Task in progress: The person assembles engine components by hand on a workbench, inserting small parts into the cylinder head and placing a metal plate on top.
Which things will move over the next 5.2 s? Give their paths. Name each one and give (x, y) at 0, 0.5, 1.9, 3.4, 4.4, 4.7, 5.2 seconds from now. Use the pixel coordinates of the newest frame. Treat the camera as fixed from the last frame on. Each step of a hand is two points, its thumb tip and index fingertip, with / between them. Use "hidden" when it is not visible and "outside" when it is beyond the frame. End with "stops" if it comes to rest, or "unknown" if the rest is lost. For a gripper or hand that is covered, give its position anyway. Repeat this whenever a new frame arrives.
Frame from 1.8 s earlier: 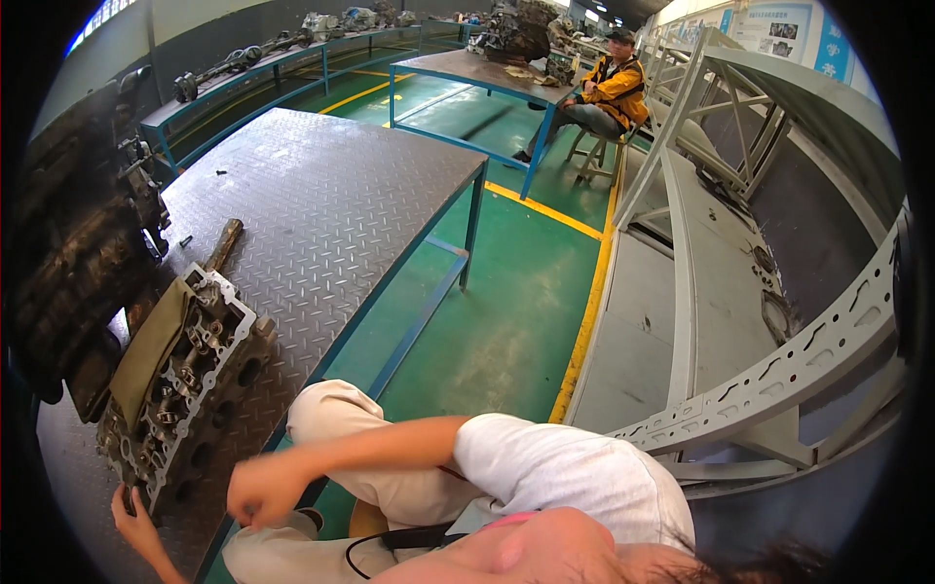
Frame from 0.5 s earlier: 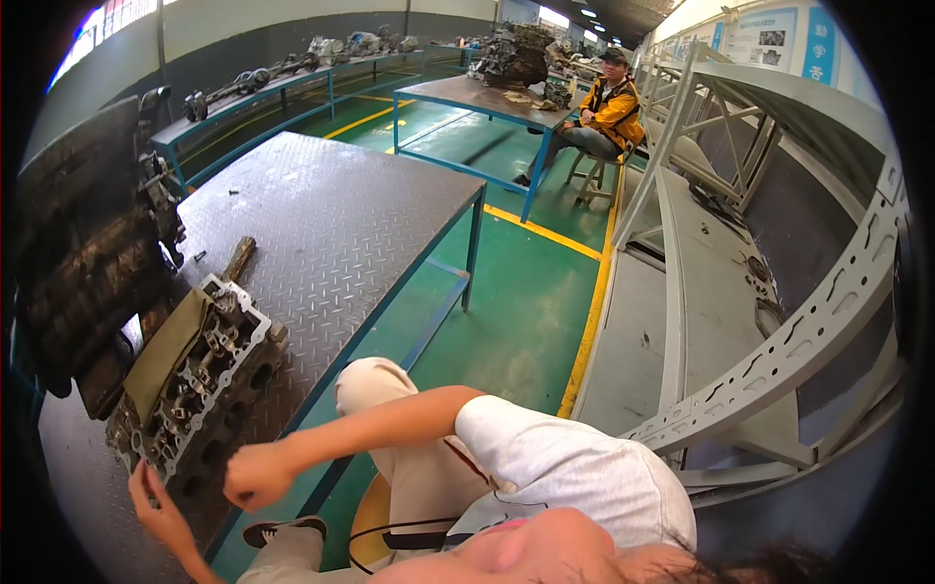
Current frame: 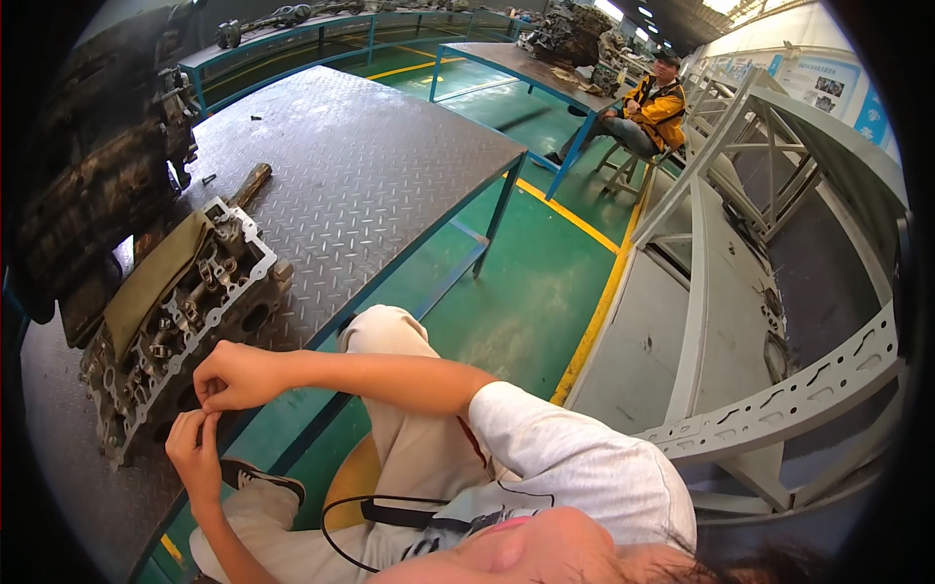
small metal part: (205, 410) (209, 412) (206, 366) hidden hidden hidden hidden
left hand: (212, 415)/(204, 414) (209, 416)/(207, 415) (198, 371)/(205, 365) (200, 377)/(209, 367) (225, 384)/(234, 384) (236, 381)/(244, 383) (248, 383)/(252, 386)
right hand: (213, 408)/(213, 402) (221, 397)/(222, 389) (220, 335)/(227, 333) (214, 352)/(219, 354) (219, 351)/(223, 354) (219, 357)/(224, 359) (217, 360)/(223, 363)

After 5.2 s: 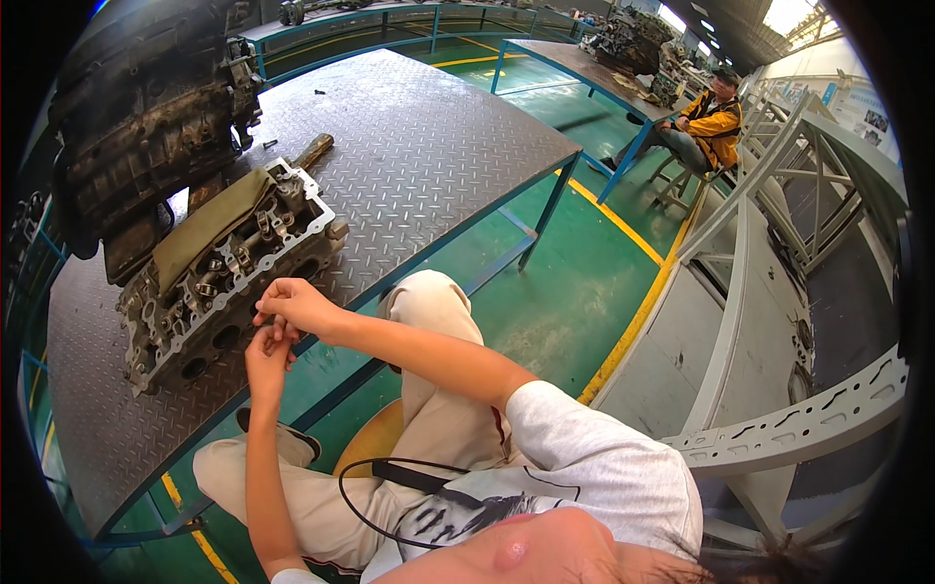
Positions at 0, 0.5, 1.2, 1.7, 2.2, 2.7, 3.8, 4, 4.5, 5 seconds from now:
small metal part: hidden hidden hidden hidden hidden hidden hidden hidden (133, 365) (107, 345)
left hand: (285, 332)/(289, 335) (292, 334)/(292, 337) (291, 348)/(286, 332) (263, 370)/(274, 379) (206, 399)/(205, 403) (249, 468)/(246, 473) (129, 366)/(124, 343) (135, 365)/(136, 339) (147, 364)/(142, 352) (120, 337)/(117, 342)
right hand: (260, 305)/(266, 309) (255, 301)/(261, 304) (266, 334)/(270, 336) (254, 334)/(260, 336) (248, 409)/(255, 405) (242, 407)/(247, 404) (236, 384)/(240, 383) (241, 388)/(245, 385) stops

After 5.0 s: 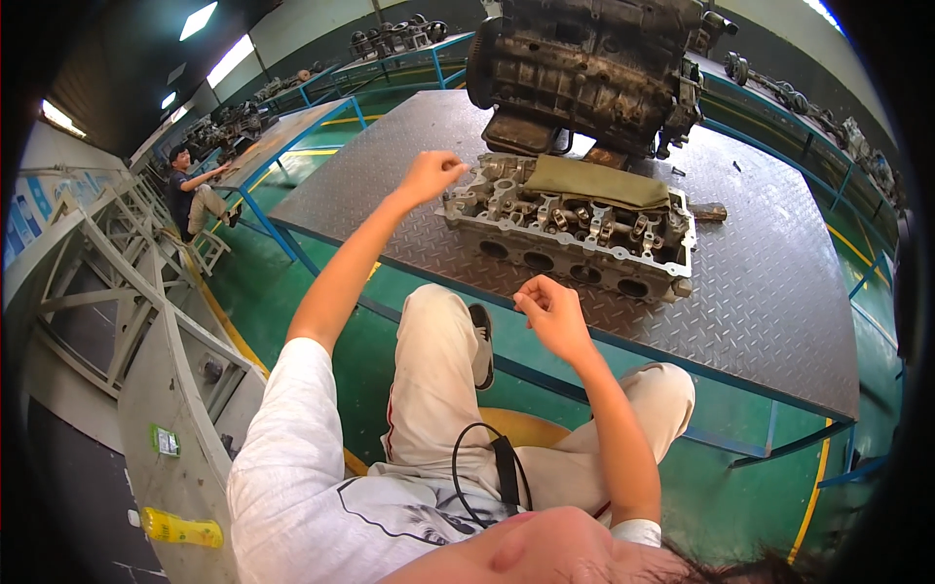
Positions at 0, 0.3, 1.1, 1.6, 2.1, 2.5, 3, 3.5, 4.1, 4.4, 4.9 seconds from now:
small metal part: (450, 166) (451, 191) hidden hidden hidden hidden hidden hidden (528, 366) hidden hidden
left hand: (466, 174)/(459, 173) (448, 193)/(445, 187) (449, 199)/(442, 194) (447, 199)/(446, 193) (460, 197)/(458, 187) (470, 190)/(477, 175) (473, 200)/(477, 186) (248, 236)/(239, 226) (528, 374)/(525, 372) (539, 379)/(533, 380) (553, 363)/(543, 366)
right hand: (519, 297)/(523, 298) (518, 296)/(522, 298) (517, 296)/(521, 299) (520, 295)/(523, 298) (515, 297)/(519, 298) (508, 297)/(512, 298) (514, 304)/(520, 302) (542, 310)/(549, 308) (534, 367)/(537, 365) (555, 367)/(559, 366) (563, 378)/(567, 376)

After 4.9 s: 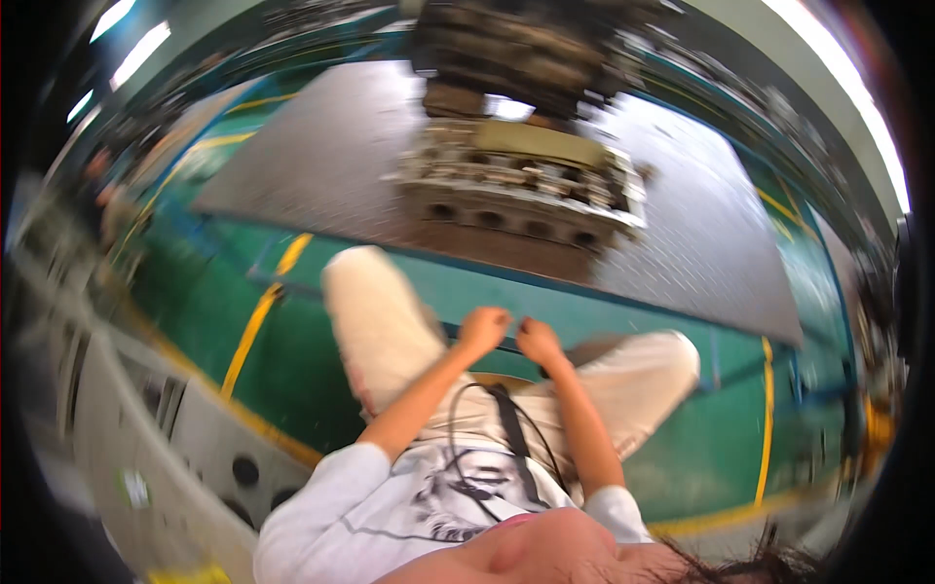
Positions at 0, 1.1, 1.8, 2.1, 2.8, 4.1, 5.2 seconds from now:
small metal part: hidden (495, 332) (495, 328) (497, 326) (503, 320) (512, 327) (532, 341)
left hand: (512, 319)/(503, 323) (490, 314)/(490, 318) (490, 310)/(486, 325) (489, 313)/(487, 326) (502, 311)/(501, 316) (511, 324)/(510, 338) (525, 344)/(518, 352)
right hand: (522, 332)/(524, 330) (512, 319)/(506, 325) (505, 325)/(503, 331) (503, 324)/(503, 330) (508, 318)/(506, 325) (517, 310)/(516, 317) (530, 331)/(532, 337)

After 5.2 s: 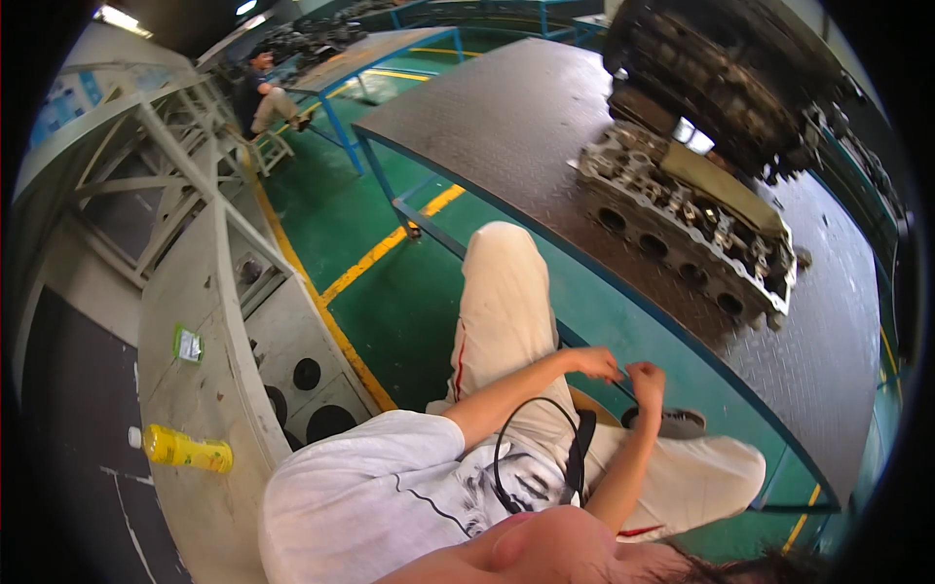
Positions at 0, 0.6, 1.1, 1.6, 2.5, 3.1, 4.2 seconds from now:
small metal part: (622, 371) (612, 353) (603, 342) (593, 331) (600, 363) hidden hidden
left hand: (615, 372)/(604, 377) (611, 353)/(600, 361) (602, 332)/(599, 335) (597, 315)/(590, 331) (600, 360)/(585, 365) (596, 338)/(585, 346) (594, 350)/(588, 356)
right hand: (624, 360)/(623, 367) (621, 348)/(621, 353) (622, 346)/(619, 350) (604, 342)/(605, 347) (611, 353)/(612, 357) (605, 344)/(607, 351) (599, 347)/(603, 352)

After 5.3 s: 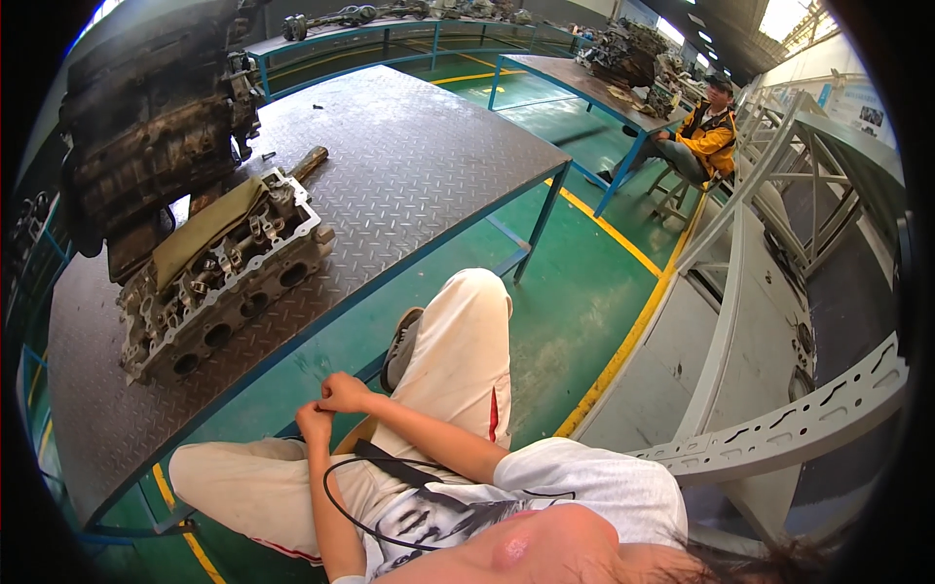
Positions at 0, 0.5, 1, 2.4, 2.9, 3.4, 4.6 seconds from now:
left hand: (331, 404)/(325, 408) (327, 401)/(327, 406) (322, 391)/(323, 401) (310, 382)/(320, 385) (305, 383)/(318, 383) (304, 380)/(319, 380) (302, 380)/(320, 366)
right hand: (321, 403)/(331, 398) (321, 399)/(327, 395) (324, 381)/(330, 378) (327, 377)/(334, 378) (328, 376)/(332, 375) (326, 376)/(329, 373) (321, 384)/(321, 382)

